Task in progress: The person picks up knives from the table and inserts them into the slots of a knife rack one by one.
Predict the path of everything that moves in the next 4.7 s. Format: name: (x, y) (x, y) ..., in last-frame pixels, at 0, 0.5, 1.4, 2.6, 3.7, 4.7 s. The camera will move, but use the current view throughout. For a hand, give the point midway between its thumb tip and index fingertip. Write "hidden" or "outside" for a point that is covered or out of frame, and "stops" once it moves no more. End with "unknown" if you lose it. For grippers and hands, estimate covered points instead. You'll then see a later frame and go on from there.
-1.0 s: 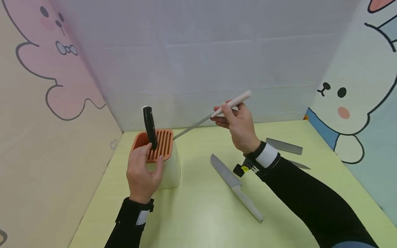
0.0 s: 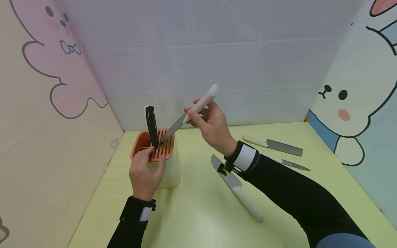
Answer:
slim knife with pinkish-white handle: (187, 117) (170, 121) (150, 132) (154, 138) (157, 134) (157, 135)
right hand: (191, 109) (165, 118) (143, 127) (152, 139) (155, 140) (156, 144)

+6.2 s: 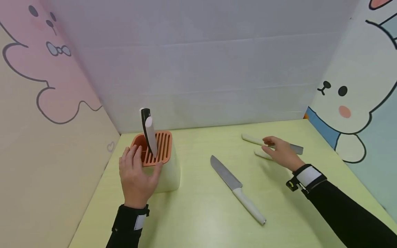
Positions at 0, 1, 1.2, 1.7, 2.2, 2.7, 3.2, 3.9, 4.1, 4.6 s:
large chef's knife with white handle: (236, 189) (236, 189) (235, 189) (238, 187) (240, 185) (241, 183) (245, 175) (244, 170) (244, 167) (246, 162)
left hand: (150, 155) (158, 154) stops
right hand: (262, 143) (231, 183) (229, 191) (235, 190) (237, 188) (249, 188) (261, 183) (261, 176) (264, 168) (265, 158)

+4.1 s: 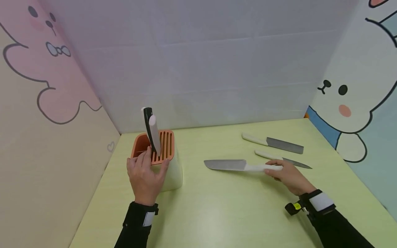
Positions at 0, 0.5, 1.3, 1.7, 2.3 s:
large chef's knife with white handle: (244, 166) (247, 162) (246, 162) (248, 157) (249, 132)
right hand: (264, 168) (266, 158) (256, 161) (260, 155) (261, 126)

